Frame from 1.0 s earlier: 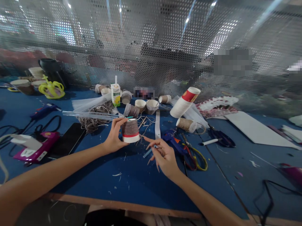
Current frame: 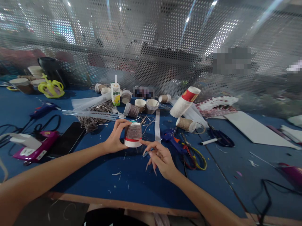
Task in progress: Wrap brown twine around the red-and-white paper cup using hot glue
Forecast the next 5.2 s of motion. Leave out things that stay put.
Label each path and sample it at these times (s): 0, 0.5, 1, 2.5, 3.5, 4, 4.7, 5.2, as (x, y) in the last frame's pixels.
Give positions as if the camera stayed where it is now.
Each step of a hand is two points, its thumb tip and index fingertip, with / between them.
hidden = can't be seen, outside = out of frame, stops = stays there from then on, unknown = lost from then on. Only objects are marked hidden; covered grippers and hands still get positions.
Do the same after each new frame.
twine-wrapped red-and-white paper cup: (133, 134) (133, 135) (133, 135) (133, 135) (132, 132) (132, 133) (136, 145) (138, 143)
left hand: (134, 143)/(132, 123) (135, 145)/(131, 123) (134, 145)/(130, 124) (134, 145)/(131, 123) (133, 140)/(132, 122) (134, 145)/(128, 122) (134, 161)/(134, 132) (134, 154)/(138, 130)
right hand: (149, 150)/(147, 152) (152, 154)/(149, 158) (150, 152)/(147, 156) (147, 156)/(144, 158) (143, 159)/(139, 157) (149, 152)/(149, 153) (138, 164)/(147, 131) (141, 154)/(149, 130)

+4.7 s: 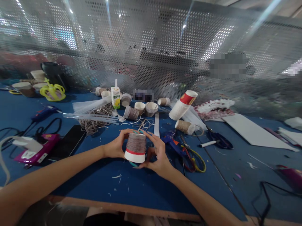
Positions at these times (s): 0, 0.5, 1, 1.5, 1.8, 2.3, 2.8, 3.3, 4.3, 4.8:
twine-wrapped red-and-white paper cup: (135, 148) (138, 145) (131, 131) (132, 132) (133, 131) (133, 132) (134, 134) (134, 137) (138, 145) (137, 136)
left hand: (133, 163)/(134, 134) (134, 157)/(137, 132) (132, 140)/(124, 122) (132, 138)/(128, 122) (132, 138)/(128, 122) (131, 139)/(127, 122) (133, 143)/(129, 123) (133, 145)/(130, 126) (132, 163)/(136, 129) (133, 144)/(131, 125)
right hand: (137, 166)/(146, 133) (140, 156)/(148, 132) (159, 145)/(152, 147) (145, 163)/(141, 157) (144, 155)/(141, 153) (155, 145)/(148, 145) (163, 140)/(162, 141) (160, 142)/(153, 150) (142, 156)/(148, 134) (143, 153)/(147, 132)

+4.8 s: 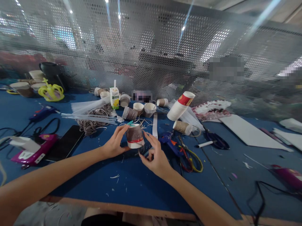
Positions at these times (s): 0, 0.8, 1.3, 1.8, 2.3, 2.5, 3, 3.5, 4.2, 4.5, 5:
twine-wrapped red-and-white paper cup: (135, 136) (124, 126) (130, 130) (132, 132) (133, 135) (133, 135) (133, 137) (132, 134) stops
blue hot glue gun with orange trigger: (169, 143) (169, 138) (166, 141) (179, 132) (153, 148) (152, 148) (153, 150) (156, 148) (158, 146) (159, 144) (159, 143)
left hand: (132, 145)/(129, 125) (127, 137)/(113, 118) (128, 138)/(121, 119) (128, 141)/(125, 121) (128, 143)/(131, 124) (127, 144)/(132, 125) (127, 144)/(133, 126) (128, 142)/(130, 125) stops
right hand: (141, 154)/(145, 132) (165, 139)/(178, 139) (168, 147)/(174, 140) (168, 132)/(166, 136) (148, 151)/(151, 157) (148, 152)/(150, 157) (149, 153)/(154, 158) (151, 152)/(157, 156) (153, 150)/(160, 154) (153, 149)/(160, 152) (153, 147)/(156, 150)

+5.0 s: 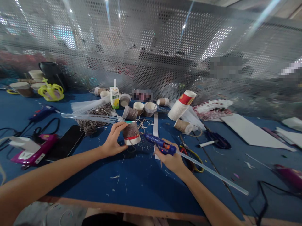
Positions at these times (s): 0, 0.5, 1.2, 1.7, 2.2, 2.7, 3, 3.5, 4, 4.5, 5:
blue hot glue gun with orange trigger: (160, 143) (158, 149) (152, 151) (153, 150) (157, 149) (159, 146) (159, 142) (160, 141) (163, 139) stops
right hand: (154, 147)/(157, 150) (152, 151)/(155, 157) (150, 155)/(156, 159) (151, 155)/(158, 159) (153, 152)/(160, 156) (153, 151)/(159, 153) (156, 145)/(160, 148) (156, 146)/(159, 133) (143, 167)/(139, 162) (146, 157)/(145, 154) (153, 150)/(154, 151)

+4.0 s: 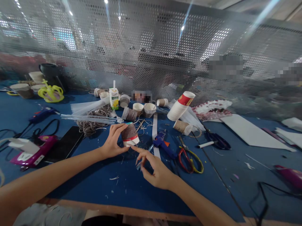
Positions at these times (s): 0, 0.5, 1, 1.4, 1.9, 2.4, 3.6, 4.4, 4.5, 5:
twine-wrapped red-and-white paper cup: (130, 135) (129, 135) (131, 136) (132, 136) (133, 138) (134, 138) (136, 149) (131, 133) stops
left hand: (130, 143)/(128, 125) (128, 143)/(128, 125) (128, 145)/(129, 126) (129, 146)/(128, 125) (129, 147)/(128, 126) (128, 147)/(129, 126) (131, 165)/(136, 133) (128, 141)/(123, 124) stops
right hand: (143, 168)/(138, 163) (145, 158)/(144, 154) (152, 151)/(153, 152) (151, 153)/(153, 154) (158, 141)/(161, 141) (149, 158)/(148, 153) (139, 164)/(145, 136) (159, 140)/(167, 135) (159, 143)/(170, 140) (162, 145)/(164, 140)

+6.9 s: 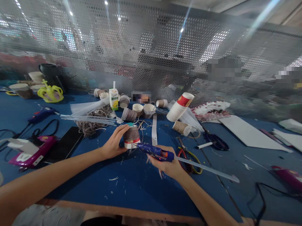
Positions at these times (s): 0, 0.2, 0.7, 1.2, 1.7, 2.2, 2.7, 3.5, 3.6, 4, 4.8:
blue hot glue gun with orange trigger: (155, 151) (154, 152) (154, 153) (155, 152) (157, 150) (159, 148) (161, 145) (157, 152) (157, 153) (160, 151) (156, 148)
left hand: (128, 144)/(129, 126) (128, 145)/(130, 126) (129, 145)/(131, 128) (128, 144)/(130, 127) (128, 142)/(129, 126) (128, 142)/(128, 126) (128, 143)/(125, 125) (131, 144)/(126, 127) (131, 144)/(125, 127) (131, 144)/(124, 126) (131, 150)/(122, 127)
right hand: (147, 155)/(151, 160) (150, 155)/(151, 160) (150, 157)/(152, 163) (151, 156)/(154, 162) (153, 155)/(156, 159) (155, 153)/(158, 158) (153, 149)/(156, 152) (152, 156)/(153, 162) (153, 156)/(154, 162) (154, 155)/(158, 160) (154, 153)/(156, 155)

